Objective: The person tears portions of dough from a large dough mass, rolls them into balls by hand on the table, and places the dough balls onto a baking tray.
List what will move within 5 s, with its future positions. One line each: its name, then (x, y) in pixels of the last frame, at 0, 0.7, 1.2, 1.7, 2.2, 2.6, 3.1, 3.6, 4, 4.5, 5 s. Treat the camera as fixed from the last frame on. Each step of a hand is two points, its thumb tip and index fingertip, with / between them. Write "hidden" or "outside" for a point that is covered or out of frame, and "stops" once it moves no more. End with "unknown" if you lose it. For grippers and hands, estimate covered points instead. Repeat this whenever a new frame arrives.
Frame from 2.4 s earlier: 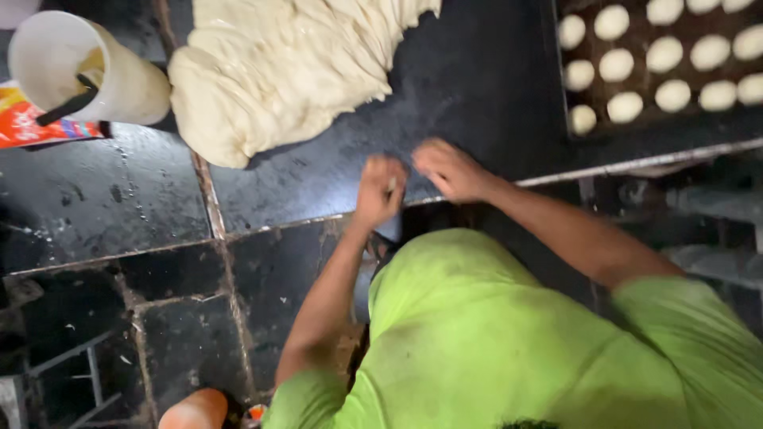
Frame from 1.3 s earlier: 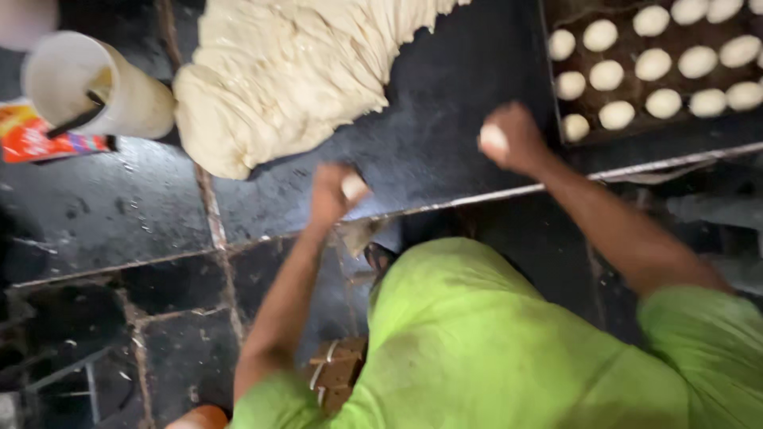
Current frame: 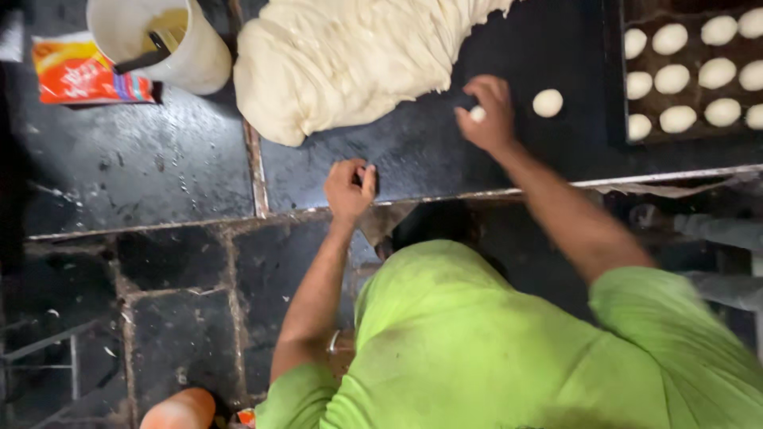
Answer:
small dough ball: (478, 114) (452, 184) (452, 177) (422, 170) (414, 152) (491, 143) (578, 96) outside outside stops
small dough ball: (547, 102) (538, 148) (541, 157) (553, 148) (564, 127) (527, 130) (589, 131) outside outside stops
left hand: (374, 170)/(366, 167) (466, 186)/(468, 175) (469, 173)/(471, 161) (441, 169)/(435, 162) (438, 154)/(430, 138) (511, 171)/(489, 124) (592, 104)/(596, 80) outside (453, 123)/(446, 120) (430, 154)/(426, 153) (408, 162)/(406, 160)
right hand: (465, 116)/(472, 100) (533, 151)/(529, 140) (536, 148)/(537, 142) (540, 149)/(549, 132) (557, 124)/(567, 107) (528, 160)/(551, 110) (609, 137)/(608, 108) outside (635, 108)/(643, 99) (440, 79)/(434, 62) (503, 210)/(499, 210)

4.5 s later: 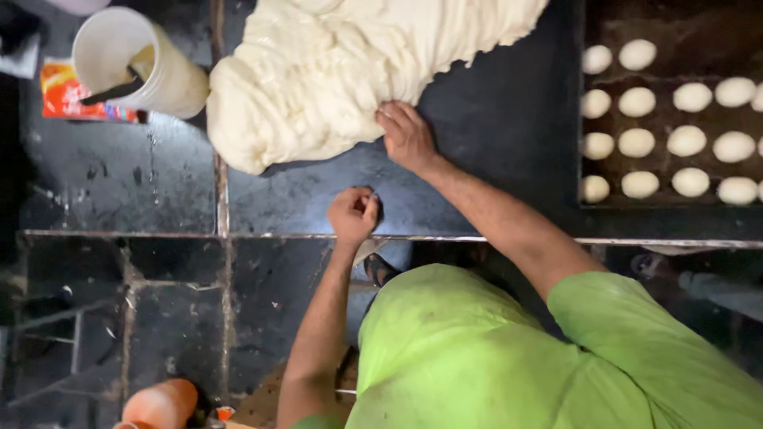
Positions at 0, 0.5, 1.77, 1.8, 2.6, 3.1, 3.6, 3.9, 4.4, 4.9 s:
small dough ball: hidden hidden (390, 231) (383, 226) (394, 173) (378, 192) (364, 209) (356, 218) (345, 225) (359, 195)
small dough ball: hidden (441, 262) (454, 185) (454, 185) (427, 197) (448, 192) (451, 165) (480, 201) (486, 215) (479, 215)
left hand: (374, 196)/(370, 194) (353, 200)/(351, 197) (395, 229)/(397, 226) (390, 226)/(388, 218) (409, 159)/(399, 169) (380, 84)/(363, 91) (378, 192)/(359, 161) (372, 225)/(363, 216) (355, 225)/(354, 217) (376, 182)/(366, 182)
right hand: (388, 125)/(379, 109) (439, 259)/(434, 259) (394, 159)/(391, 143) (403, 153)/(404, 136) (423, 199)/(420, 194) (449, 203)/(448, 191) (429, 165)/(444, 140) (467, 217)/(465, 210) (478, 223)/(477, 215) (470, 220)/(470, 209)

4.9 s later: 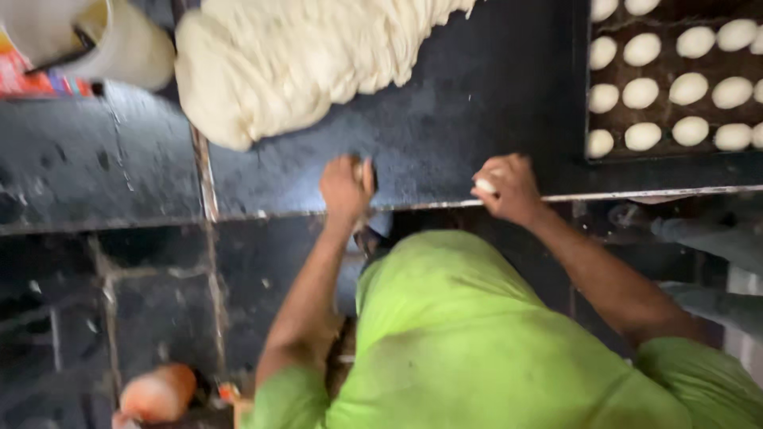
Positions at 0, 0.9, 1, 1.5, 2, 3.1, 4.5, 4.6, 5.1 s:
small dough ball: (359, 174) hidden hidden hidden hidden hidden (453, 175) (479, 154) outside
small dough ball: (485, 186) (484, 118) (460, 127) (470, 112) (441, 120) (486, 177) (503, 158) (554, 138) outside
left hand: (376, 159)/(365, 160) (392, 173)/(356, 164) (413, 157)/(377, 133) (409, 150)/(396, 135) (407, 142)/(398, 133) (387, 192)/(385, 183) (461, 182)/(467, 159) (490, 165)/(496, 137) outside
right hand: (476, 191)/(476, 180) (463, 112)/(481, 93) (437, 127)/(452, 109) (440, 122)/(454, 91) (424, 126)/(426, 109) (475, 183)/(484, 180) (502, 172)/(493, 152) (539, 158)/(539, 133) outside

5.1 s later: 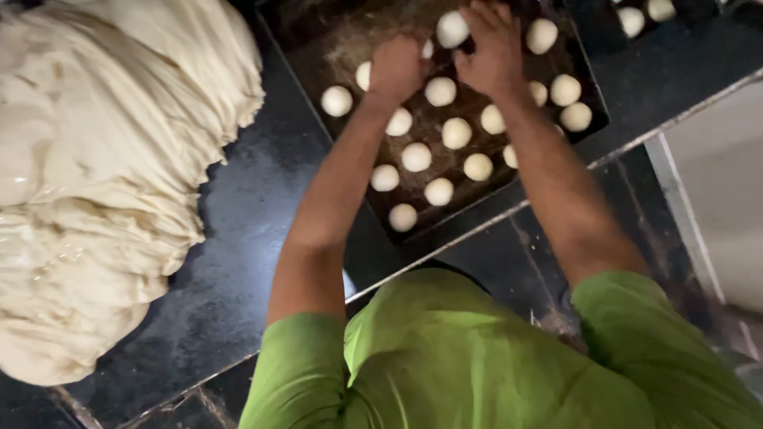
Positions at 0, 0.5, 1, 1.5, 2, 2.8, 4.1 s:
small dough ball: hidden hidden hidden (277, 327) (283, 272) hidden (343, 289)
small dough ball: hidden hidden hidden hidden hidden (285, 406) (229, 368)
left hand: (434, 51)/(432, 19) (282, 214)/(276, 212) (198, 322)/(195, 321) (212, 384)/(209, 380) (179, 250)/(158, 260) (299, 408)/(279, 392) (237, 354)/(220, 345)
right hand: (459, 42)/(463, 8) (474, 135)/(476, 129) (212, 175)/(207, 144) (269, 343)/(263, 343) (341, 285)/(342, 271) unknown

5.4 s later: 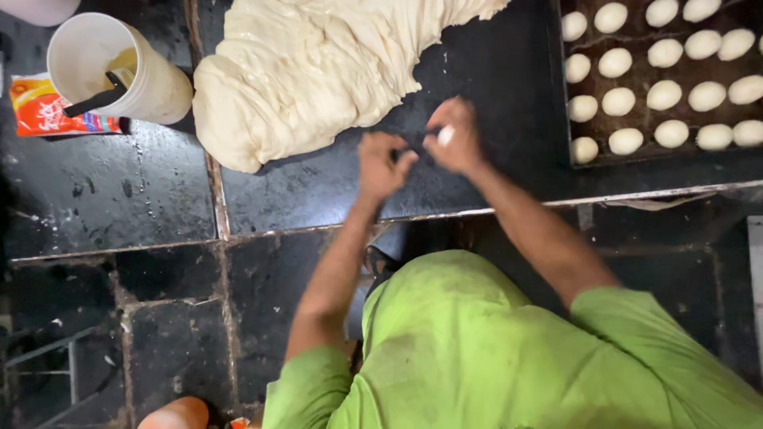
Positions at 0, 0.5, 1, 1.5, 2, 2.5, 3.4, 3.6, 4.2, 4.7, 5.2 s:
small dough ball: (445, 135) (436, 157) (439, 182) (448, 178) (458, 173) (468, 168) (522, 124) (495, 172) (498, 183) (514, 151) (510, 140)
small dough ball: hidden hidden hidden hidden hidden (406, 164) (403, 168) (400, 180) (392, 212) (381, 175) (422, 174)
left hand: (412, 164)/(401, 155) (419, 172)/(417, 163) (412, 181)/(410, 174) (421, 200)/(420, 188) (410, 195)/(408, 186) (414, 168)/(409, 156) (396, 158)/(395, 146) (414, 173)/(401, 165) (414, 204)/(402, 196) (403, 181)/(397, 172) (406, 160)/(399, 146)
right hand: (438, 148)/(441, 136) (432, 161)/(429, 149) (442, 178)/(436, 170) (452, 187)/(445, 180) (468, 189)/(465, 181) (466, 195)/(465, 156) (504, 137)/(517, 119) (486, 178)/(494, 158) (478, 178)/(480, 172) (497, 156)/(504, 141) (492, 146)/(506, 123)

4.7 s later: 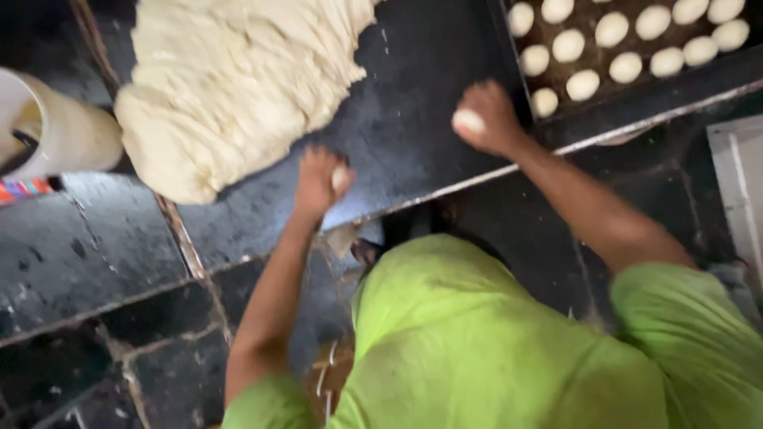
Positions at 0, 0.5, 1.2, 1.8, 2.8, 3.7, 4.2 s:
small dough ball: (469, 122) (462, 112) (469, 168) outside hidden hidden hidden
small dough ball: (340, 178) (380, 168) (445, 152) outside hidden hidden hidden
left hand: (364, 179)/(356, 170) (362, 156)/(351, 143) (442, 160)/(450, 142) outside (370, 183)/(357, 179) (347, 82)/(313, 94) (361, 147)/(355, 159)
right hand: (453, 131)/(456, 114) (445, 122)/(454, 96) (481, 171)/(468, 157) outside (354, 81)/(341, 46) (473, 144)/(477, 128) (408, 157)/(402, 124)

